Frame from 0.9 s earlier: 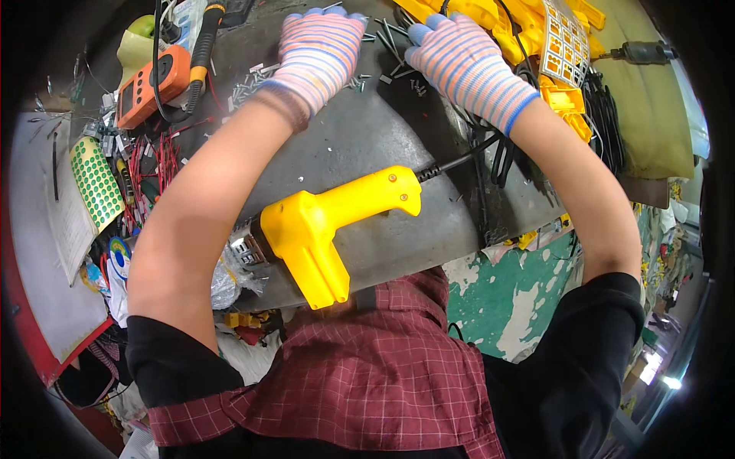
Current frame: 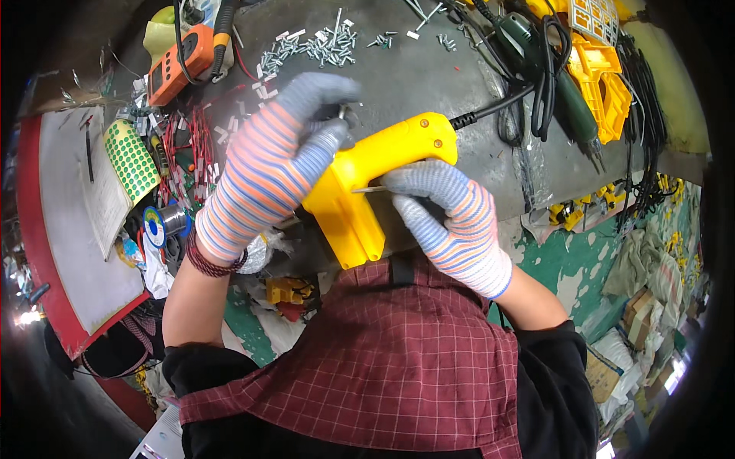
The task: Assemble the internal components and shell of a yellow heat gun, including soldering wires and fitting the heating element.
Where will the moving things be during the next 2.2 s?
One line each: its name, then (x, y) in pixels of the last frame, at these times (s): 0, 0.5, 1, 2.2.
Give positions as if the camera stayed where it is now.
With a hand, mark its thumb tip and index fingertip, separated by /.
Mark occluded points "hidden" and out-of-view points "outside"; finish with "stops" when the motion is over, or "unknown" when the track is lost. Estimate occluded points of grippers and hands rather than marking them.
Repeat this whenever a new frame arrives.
dark green electric screwdriver: (554, 83) (554, 83) (554, 83) (558, 32)
left hand: (337, 136)/(353, 106) (376, 155)/(365, 142) (393, 174)/(395, 118) (403, 174)/(400, 124)
right hand: (401, 198)/(393, 183) (368, 239)/(372, 206) (419, 238)/(406, 212) (557, 69)/(560, 20)

